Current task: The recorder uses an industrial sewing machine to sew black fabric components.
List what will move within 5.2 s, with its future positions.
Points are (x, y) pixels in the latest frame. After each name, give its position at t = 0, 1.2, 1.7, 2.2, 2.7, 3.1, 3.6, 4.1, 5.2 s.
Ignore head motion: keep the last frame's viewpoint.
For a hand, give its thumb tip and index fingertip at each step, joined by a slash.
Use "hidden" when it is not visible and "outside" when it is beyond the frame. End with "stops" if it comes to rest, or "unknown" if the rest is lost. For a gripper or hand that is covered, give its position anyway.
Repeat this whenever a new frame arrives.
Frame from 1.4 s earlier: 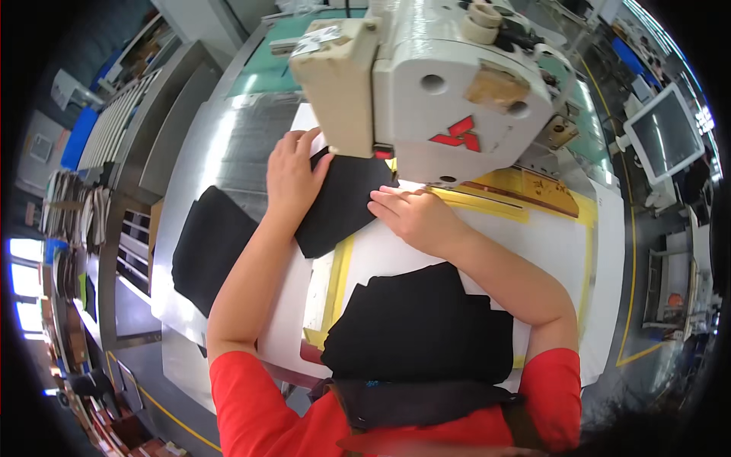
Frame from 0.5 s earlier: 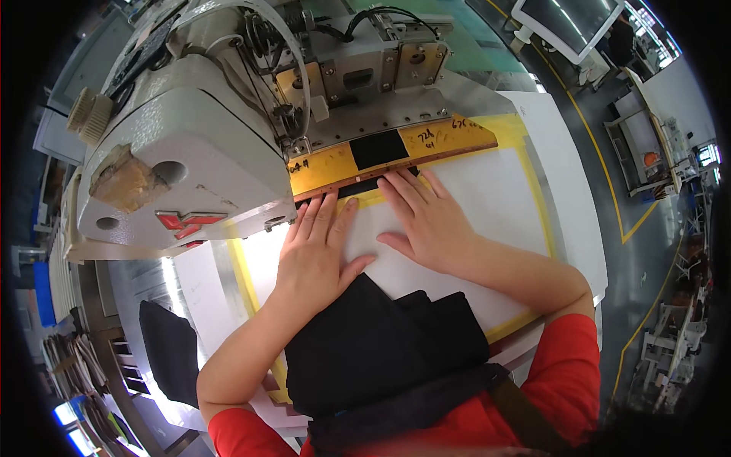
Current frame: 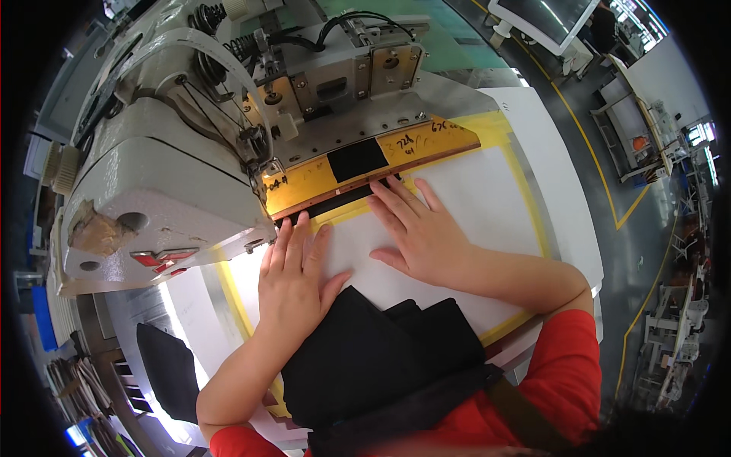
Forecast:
large black fabric panel: (340, 348) (340, 348) (340, 348) (340, 348) (352, 348) (360, 309) (353, 255) (359, 249) (353, 246)
left hand: (346, 275)/(326, 227) (347, 271)/(324, 227) (287, 310)/(272, 286) (211, 345)/(191, 331) (322, 341)/(308, 333) (311, 336)/(299, 340) (329, 269)/(315, 240) (342, 273)/(317, 227) (333, 272)/(310, 227)
right hand: (373, 254)/(377, 197) (385, 246)/(383, 195) (398, 255)/(380, 233) (377, 281)/(358, 260) (371, 283)/(356, 276) (365, 260)/(362, 253) (328, 208)/(342, 200) (339, 201)/(363, 187) (387, 243)/(377, 198)

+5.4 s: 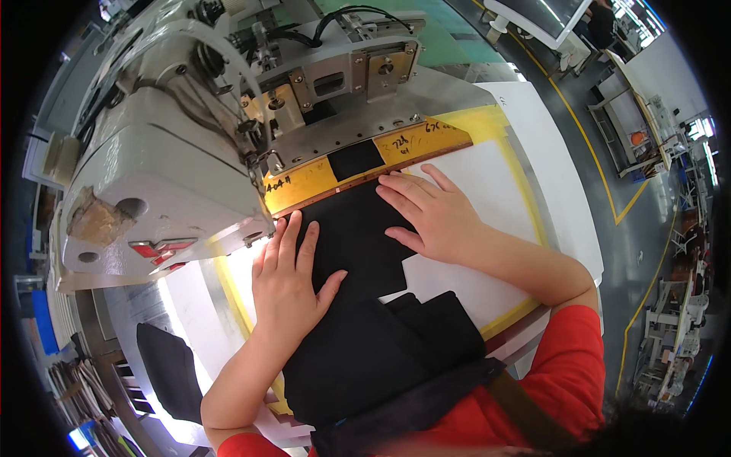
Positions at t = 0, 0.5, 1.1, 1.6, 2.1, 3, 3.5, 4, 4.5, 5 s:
large black fabric panel: (352, 243) (347, 241) (348, 247) (348, 248) (347, 247) (345, 256) (349, 256) (360, 250) (344, 246) (336, 241)
left hand: (337, 272)/(312, 224) (336, 272)/(314, 223) (343, 269)/(319, 224) (344, 269)/(320, 222) (344, 269)/(317, 224) (335, 269)/(310, 227) (329, 266)/(303, 231) (340, 263)/(315, 228) (383, 252)/(365, 207) (393, 244)/(369, 206)
right hand: (389, 237)/(379, 192) (361, 250)/(345, 210) (373, 245)/(353, 208) (374, 242)/(353, 206) (371, 244)/(352, 206) (366, 249)/(346, 211) (377, 247)/(364, 206) (410, 239)/(394, 201) (413, 231)/(392, 196) (421, 222)/(400, 192)

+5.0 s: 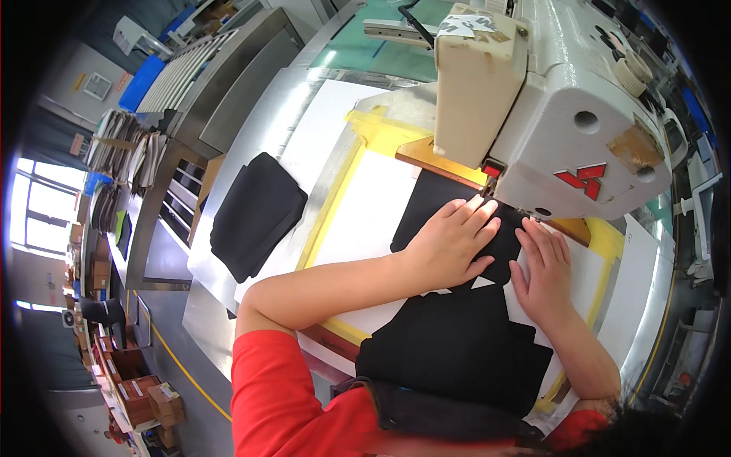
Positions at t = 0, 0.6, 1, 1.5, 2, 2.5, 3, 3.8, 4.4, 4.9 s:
small black fabric panel: hidden hidden hidden hidden (520, 196) (650, 361) hidden hidden hidden hidden
large black fabric panel: (457, 223) (468, 227) (456, 220) (474, 218) (486, 222) (640, 398) (551, 432) hidden hidden hidden
small black fabric panel: (257, 215) (257, 215) (261, 211) (256, 201) (373, 211) (350, 191) (366, 194) (371, 200) (479, 205) (515, 183)
left hand: (489, 259)/(496, 220) (473, 252)/(482, 218) (278, 196)/(259, 197) (255, 184)/(251, 192) (362, 202)/(350, 168) (340, 166)/(337, 153) (358, 156)/(359, 138) (359, 156)/(353, 151) (413, 246)/(430, 228) (450, 241)/(468, 195)
right hand: (515, 263)/(521, 230) (515, 269)/(514, 244) (452, 276)/(448, 238) (475, 253)/(467, 225) (509, 270)/(511, 249) (642, 428)/(654, 425) (583, 426)/(583, 426) (411, 229)/(397, 211) (497, 241)/(513, 214) (480, 244)/(510, 208)

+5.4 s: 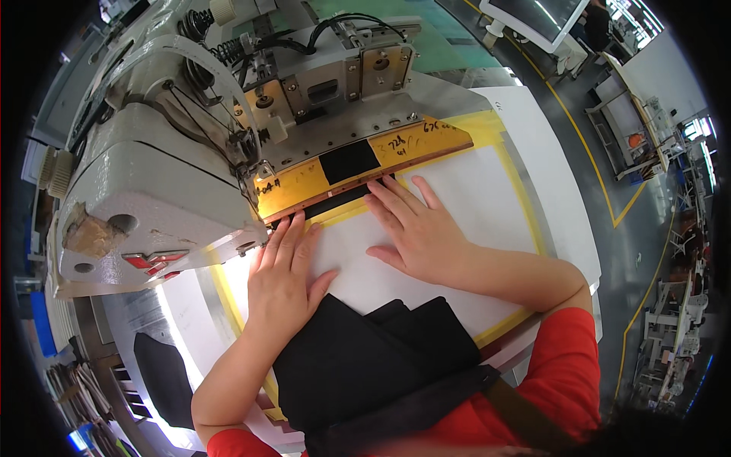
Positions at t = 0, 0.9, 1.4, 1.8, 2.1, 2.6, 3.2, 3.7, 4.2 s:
large black fabric panel: (333, 356) (333, 356) (344, 360) (346, 355) (349, 350) (351, 264) (348, 252) stops
left hand: (332, 271)/(314, 225) (333, 274)/(315, 234) (354, 338)/(352, 312) (344, 323)/(343, 303) (326, 309)/(331, 295) (312, 275)/(306, 248) (329, 275)/(308, 233) stops
right hand: (372, 250)/(373, 194) (375, 251)/(378, 200) (377, 238)/(370, 200) (371, 227)/(366, 197) (367, 300)/(355, 277) (341, 209)/(356, 203) (338, 200)/(356, 195) (337, 200)/(360, 194) (353, 192)/(379, 183)

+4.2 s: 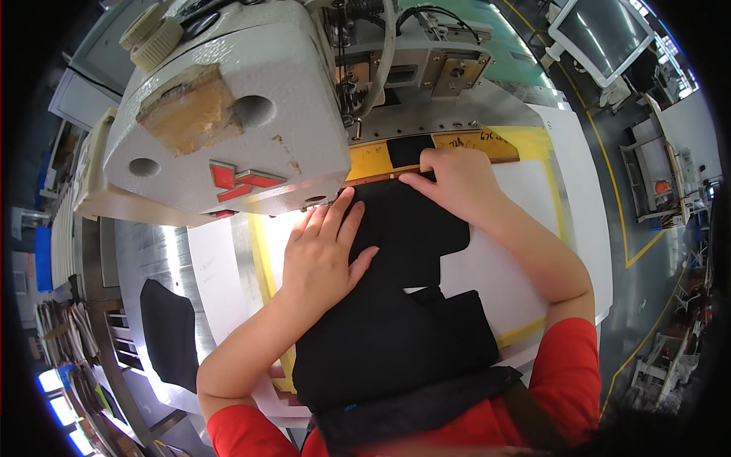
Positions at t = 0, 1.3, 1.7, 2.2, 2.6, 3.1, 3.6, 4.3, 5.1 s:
large black fabric panel: (395, 232) (389, 232) (390, 234) (391, 235) (389, 234) (390, 236) (386, 241) (391, 240) (377, 230)
left hand: (369, 250)/(360, 204) (364, 249)/(359, 205) (374, 254)/(365, 206) (373, 253)/(365, 206) (371, 253)/(364, 206) (367, 253)/(360, 206) (361, 249)/(358, 205) (358, 246)/(346, 210) (426, 244)/(416, 202)
right hand: (407, 177)/(432, 174) (428, 226)/(425, 187) (419, 229)/(411, 190) stops

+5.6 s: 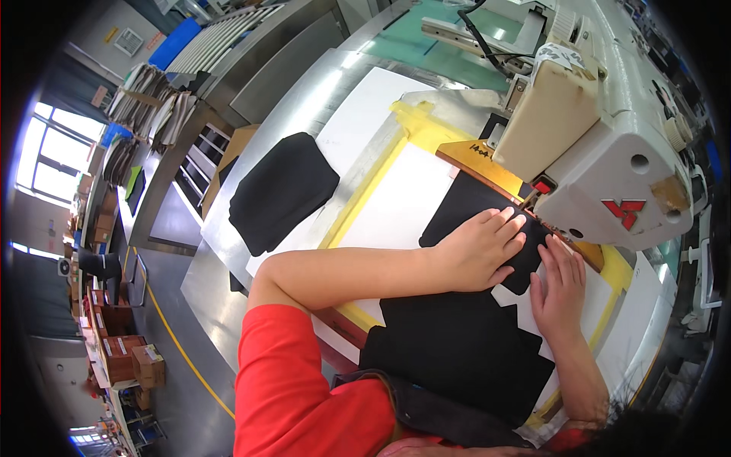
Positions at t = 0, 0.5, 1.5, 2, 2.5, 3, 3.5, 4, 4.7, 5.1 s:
small black fabric panel: (544, 207) (544, 207) (544, 207) (562, 285) hidden hidden hidden hidden hidden hidden
large black fabric panel: (480, 228) (491, 229) (545, 270) (608, 321) (579, 432) (591, 454) (528, 453) hidden hidden hidden
small black fabric panel: (283, 192) (283, 192) (292, 192) (294, 154) (405, 232) (408, 228) (409, 228) (406, 204) (529, 210) (543, 205)
left hand: (507, 269)/(521, 235) (488, 249)/(498, 221) (280, 158)/(272, 154) (264, 141)/(259, 141) (412, 181)/(408, 176) (413, 178)/(410, 173) (412, 180)/(401, 178) (412, 172)/(403, 162) (451, 249)/(472, 230) (473, 253)/(500, 216)
right hand: (536, 275)/(543, 245) (531, 283)/(531, 260) (524, 305)/(534, 270) (642, 347)/(647, 340) outside/(584, 451) outside (572, 443)/(575, 441) (436, 243)/(423, 223) (512, 254)/(530, 229) (503, 259)/(532, 227)

